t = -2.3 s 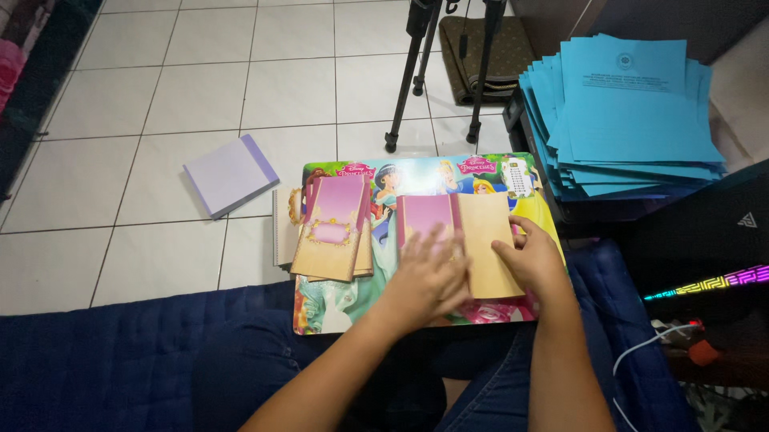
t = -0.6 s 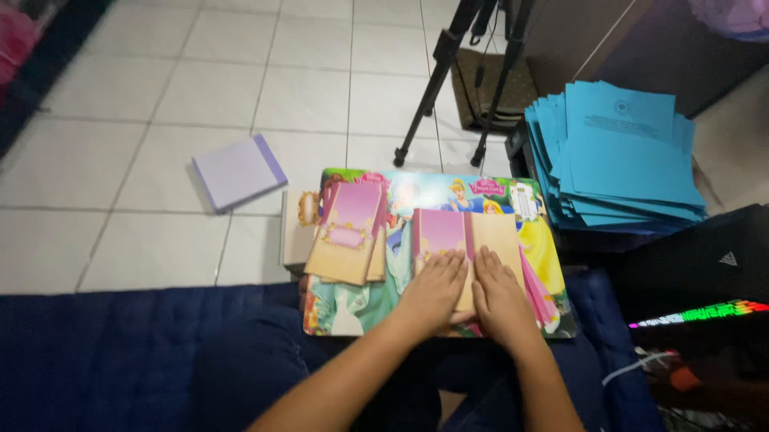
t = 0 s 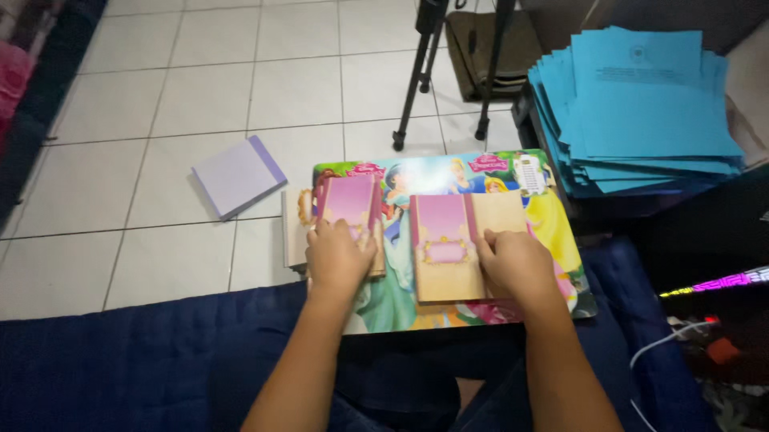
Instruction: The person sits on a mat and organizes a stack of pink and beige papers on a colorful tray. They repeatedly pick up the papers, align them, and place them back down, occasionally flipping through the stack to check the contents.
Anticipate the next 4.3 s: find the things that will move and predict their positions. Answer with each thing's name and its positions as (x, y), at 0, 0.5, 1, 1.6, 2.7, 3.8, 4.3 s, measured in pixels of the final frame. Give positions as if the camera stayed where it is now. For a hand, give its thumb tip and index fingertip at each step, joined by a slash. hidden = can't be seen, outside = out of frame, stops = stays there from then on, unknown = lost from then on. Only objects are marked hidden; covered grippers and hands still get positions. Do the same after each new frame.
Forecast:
pink and beige folded card: (346, 222) (351, 218) (355, 219) (457, 240) (475, 241) (486, 245) (472, 252)
left hand: (376, 241)/(345, 232) (380, 250)/(347, 235) (369, 232)/(371, 234) (426, 249)/(420, 259) (499, 290)/(495, 257) (504, 299)/(499, 266) (490, 304)/(492, 271)
right hand: (478, 238)/(484, 248) (484, 241)/(484, 237) (465, 245)/(470, 217) (442, 251)/(434, 233) (500, 245)/(506, 203) (508, 250)/(523, 210) (508, 259)/(510, 235)

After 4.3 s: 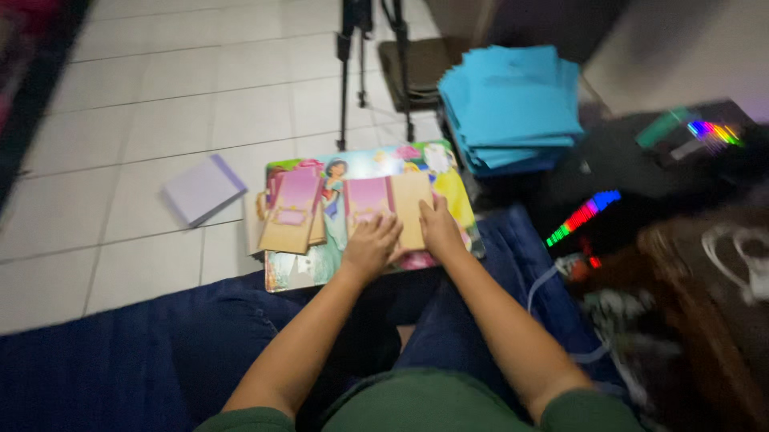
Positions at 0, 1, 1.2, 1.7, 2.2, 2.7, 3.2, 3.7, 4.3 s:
pink and beige folded card: (292, 211) (292, 211) (291, 212) (379, 192) (383, 210) (377, 207) (400, 207) (391, 212) (393, 212)
left hand: (405, 248)/(403, 223) (314, 210)/(300, 201) (289, 238)/(262, 233) (352, 209)/(346, 210) (390, 210)/(391, 213) (381, 209)/(387, 211) (385, 212)/(385, 211) (405, 238)/(405, 221) (401, 239)/(398, 215)
right hand: (420, 218)/(419, 200) (396, 229)/(385, 210) (398, 228)/(386, 209) (394, 215)/(402, 194) (393, 220)/(392, 207) (363, 217)/(368, 223) (414, 209)/(419, 199) (406, 219)/(410, 199) (428, 200)/(422, 192)

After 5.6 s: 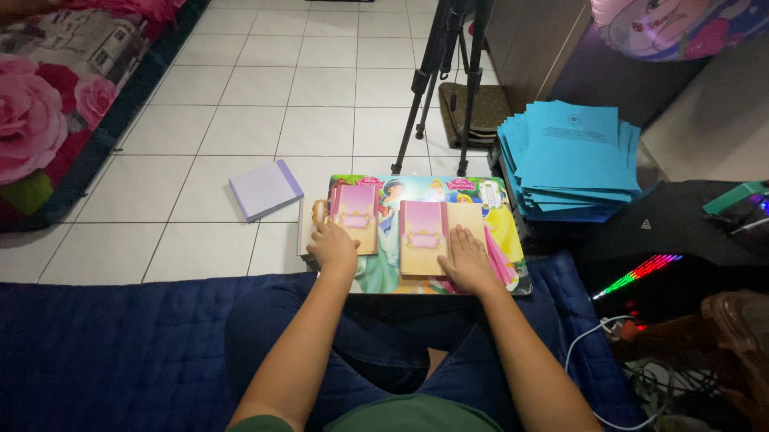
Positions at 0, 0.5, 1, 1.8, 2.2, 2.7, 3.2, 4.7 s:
pink and beige folded card: (354, 217) (360, 218) (404, 210) (443, 233) (443, 238) (441, 238) (441, 239) hidden
pink and beige folded card: hidden hidden (352, 221) (352, 221) (352, 221) (352, 221) (352, 221) (442, 235)
left hand: (359, 242)/(331, 230) (337, 227)/(323, 205) (372, 216)/(369, 213) (415, 255)/(404, 228) (454, 266)/(453, 242) (442, 260)/(443, 236) (440, 261)/(444, 237) (428, 236)/(415, 225)
right hand: (437, 256)/(452, 231) (437, 257)/(452, 232) (451, 231)/(455, 218) (480, 248)/(477, 245) (486, 250)/(482, 246) (447, 237)/(444, 219) (445, 258)/(444, 234) (460, 233)/(443, 221)

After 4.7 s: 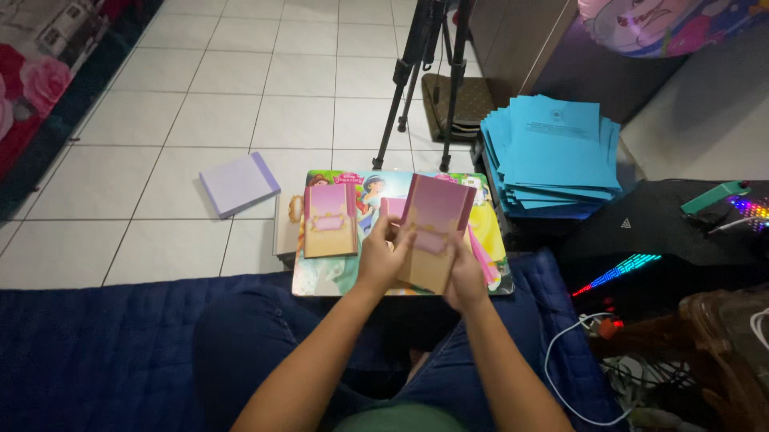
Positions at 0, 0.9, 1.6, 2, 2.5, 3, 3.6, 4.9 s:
pink and beige folded card: (328, 220) (328, 220) (328, 220) (328, 220) (327, 222) (325, 223) (421, 228) (442, 237)
left hand: (415, 234)/(402, 223) (427, 242)/(419, 227) (429, 255)/(429, 232) (430, 257)/(430, 232) (352, 262)/(343, 234) (346, 258)/(339, 237) (418, 261)/(418, 253) (450, 264)/(447, 240)
right hand: (448, 231)/(431, 219) (460, 247)/(467, 226) (429, 224)/(428, 202) (429, 260)/(429, 236) (431, 263)/(431, 238) (428, 257)/(430, 238) (436, 231)/(408, 233) (464, 249)/(473, 229)

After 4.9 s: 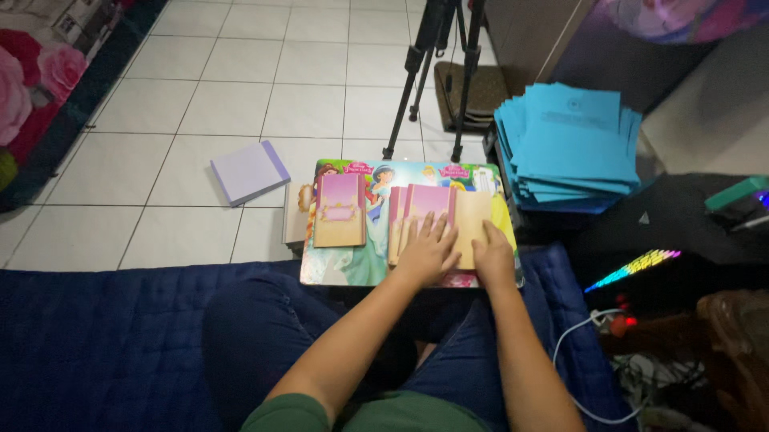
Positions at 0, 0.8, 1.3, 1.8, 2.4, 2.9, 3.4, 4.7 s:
pink and beige folded card: (452, 227) (436, 224) (435, 229) (435, 229) (435, 229) (435, 229) hidden hidden
pink and beige folded card: (339, 210) (339, 210) (339, 210) (339, 210) (338, 208) (388, 182) (447, 209) (435, 227)
left hand: (460, 254)/(457, 230) (436, 247)/(437, 223) (427, 243)/(437, 225) (425, 239)/(437, 219) (345, 219)/(310, 205) (373, 200)/(363, 181) (400, 209)/(394, 206) (447, 252)/(428, 219)
right hand: (474, 240)/(484, 219) (439, 225)/(439, 204) (435, 244)/(435, 221) (433, 226)/(429, 199) (433, 226)/(431, 201) (427, 219)/(428, 198) (468, 231)/(476, 225) (468, 240)/(480, 216)

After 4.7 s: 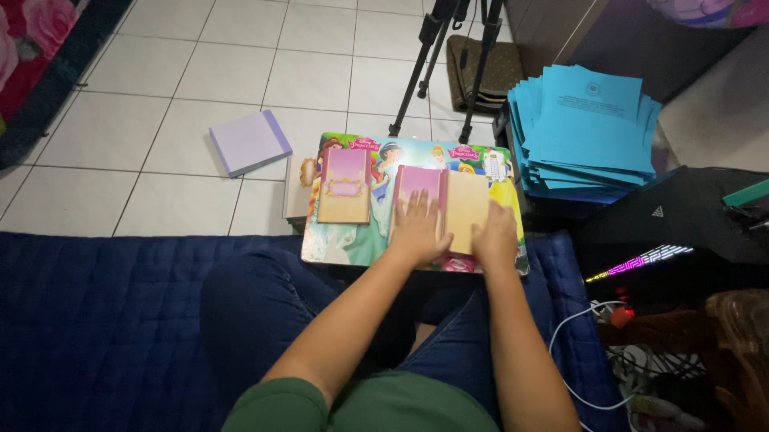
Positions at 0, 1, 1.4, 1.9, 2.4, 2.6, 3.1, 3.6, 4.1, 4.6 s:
pink and beige folded card: (442, 210) (450, 211) (461, 198) (451, 189) (445, 212) (441, 212) (444, 211) (451, 207) stops
pink and beige folded card: (345, 186) (345, 186) (345, 186) (345, 186) (345, 186) (345, 186) (345, 186) (345, 186) (350, 183) (426, 211)
left hand: (453, 237)/(435, 201) (438, 221)/(440, 211) (444, 201)/(424, 194) (416, 187)/(419, 195) (440, 228)/(444, 207) (447, 240)/(449, 215) (437, 232)/(440, 207) (433, 213)/(435, 204) (373, 196)/(354, 192) (421, 220)/(419, 217)
right hand: (475, 226)/(490, 202) (481, 182)/(467, 193) (471, 212)/(456, 197) (467, 208)/(491, 183) (474, 213)/(485, 199) (472, 214)/(484, 197) (441, 192)/(441, 172) (438, 237)/(439, 214) (440, 236)/(440, 213) (447, 201)/(437, 189)

